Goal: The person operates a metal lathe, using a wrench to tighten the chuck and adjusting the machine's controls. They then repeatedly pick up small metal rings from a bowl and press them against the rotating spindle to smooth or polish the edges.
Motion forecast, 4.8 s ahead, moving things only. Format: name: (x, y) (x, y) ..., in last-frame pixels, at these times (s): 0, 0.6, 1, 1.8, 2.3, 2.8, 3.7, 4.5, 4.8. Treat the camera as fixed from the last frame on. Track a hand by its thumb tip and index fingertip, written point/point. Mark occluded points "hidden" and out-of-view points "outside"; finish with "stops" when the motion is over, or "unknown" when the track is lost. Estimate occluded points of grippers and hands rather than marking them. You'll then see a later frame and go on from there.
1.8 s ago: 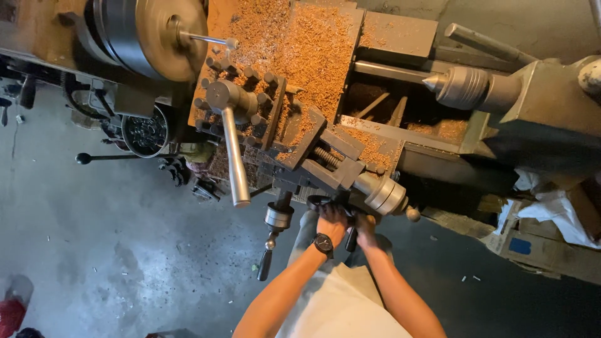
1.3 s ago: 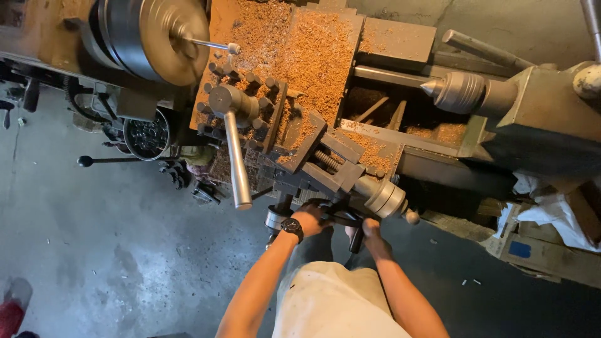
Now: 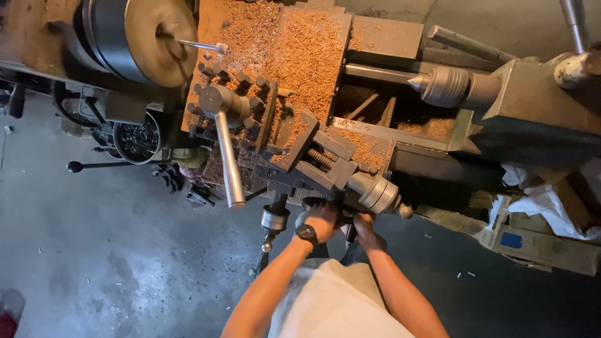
left hand: (343, 224)/(336, 213) (336, 223)/(325, 212) (346, 224)/(334, 219) (331, 220)/(324, 208) (341, 222)/(330, 212) (346, 223)/(341, 214) (337, 225)/(328, 219) (371, 229)/(365, 214) (336, 221)/(334, 214)
right hand: (357, 213)/(353, 216) (358, 213)/(356, 213) (356, 212)/(352, 212) (361, 212)/(355, 211) (364, 212)/(361, 212) (355, 213)/(353, 213) (361, 213)/(358, 212) (342, 229)/(340, 225) (345, 245)/(345, 242)

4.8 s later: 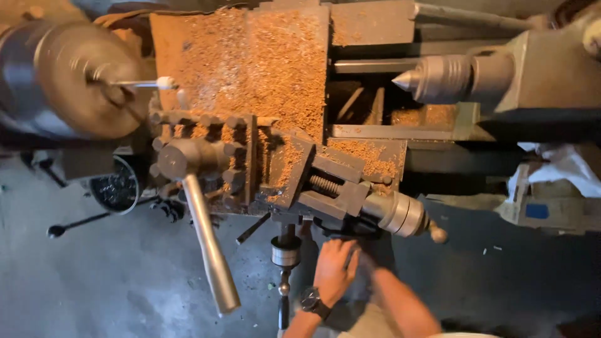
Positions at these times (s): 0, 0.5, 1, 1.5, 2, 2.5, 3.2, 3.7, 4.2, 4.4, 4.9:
steel bowl of metal rings: hidden hidden hidden outside (496, 184) (395, 181) (374, 195) stops
small metal ring: hidden hidden hidden hidden hidden hidden hidden hidden (201, 238) (176, 187) (205, 113)
left hand: (359, 255)/(355, 247) (298, 272)/(300, 261) (295, 277)/(301, 269) (297, 278)/(302, 271) (275, 304)/(282, 292) (262, 312)/(270, 298) (237, 279)/(242, 271) (166, 242)/(172, 231) (143, 238)/(140, 204) (155, 202)/(146, 177) (158, 129)/(132, 97)
right hand: (367, 258)/(366, 253) (349, 259)/(353, 253) (349, 257)/(351, 257) outside (512, 251)/(515, 242) (397, 224)/(405, 216) (410, 245)/(424, 238) (361, 200)/(370, 197) (208, 242)/(213, 232) (194, 190)/(197, 184) (198, 114)/(210, 108)

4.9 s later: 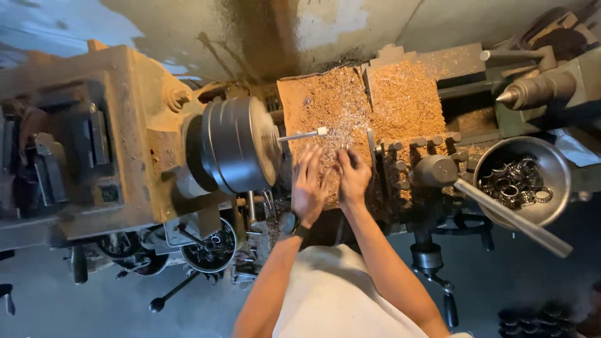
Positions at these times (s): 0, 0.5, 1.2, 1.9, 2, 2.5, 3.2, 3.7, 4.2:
small metal ring: (342, 152) (323, 132) stops
left hand: (330, 169)/(318, 146) (316, 136)/(318, 122) (319, 131)/(318, 119) stops
right hand: (341, 153)/(341, 147) (322, 136)/(322, 130) (324, 131)/(320, 132) stops

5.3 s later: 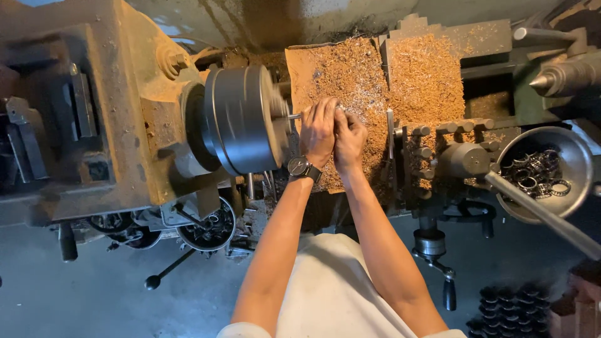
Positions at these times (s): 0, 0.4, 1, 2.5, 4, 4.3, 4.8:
small metal ring: (339, 109) (339, 107) (338, 104) hidden (351, 168) (354, 133) (341, 108)
left hand: (333, 113)/(334, 97) (333, 111)/(334, 97) (335, 109)/(336, 95) (332, 112)/(333, 90) (344, 185)/(343, 161) (348, 150)/(340, 128) (333, 113)/(336, 99)
right hand: (339, 112)/(332, 110) (339, 110)/(332, 109) (340, 105)/(335, 118) (342, 103)/(335, 119) (350, 177)/(350, 160) (364, 129)/(354, 127) (341, 113)/(335, 108)

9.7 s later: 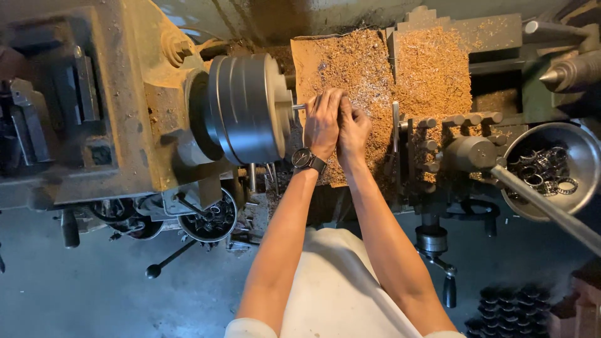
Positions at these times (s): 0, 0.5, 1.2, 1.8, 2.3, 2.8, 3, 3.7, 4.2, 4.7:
small metal ring: (344, 97) (350, 105) (366, 176) hidden hidden hidden hidden hidden hidden hidden
small metal ring: hidden hidden hidden hidden hidden hidden (531, 189) (359, 146) (347, 103) (346, 101)
left hand: (338, 103)/(341, 89) (339, 132)/(342, 106) (352, 180)/(353, 171) (234, 234)/(232, 236) (309, 226)/(308, 219) (406, 229)/(410, 219) (392, 226)/(396, 217) (329, 163)/(333, 144) (338, 112)/(342, 91) (343, 103)/(345, 90)
right hand: (347, 99)/(338, 106) (360, 103)/(353, 112) (362, 184)/(375, 163) (293, 242)/(285, 215) (377, 245)/(382, 243) (528, 203)/(535, 194) (528, 196)/(533, 189) (364, 148)/(365, 137) (345, 105)/(345, 95) (347, 104)/(342, 101)

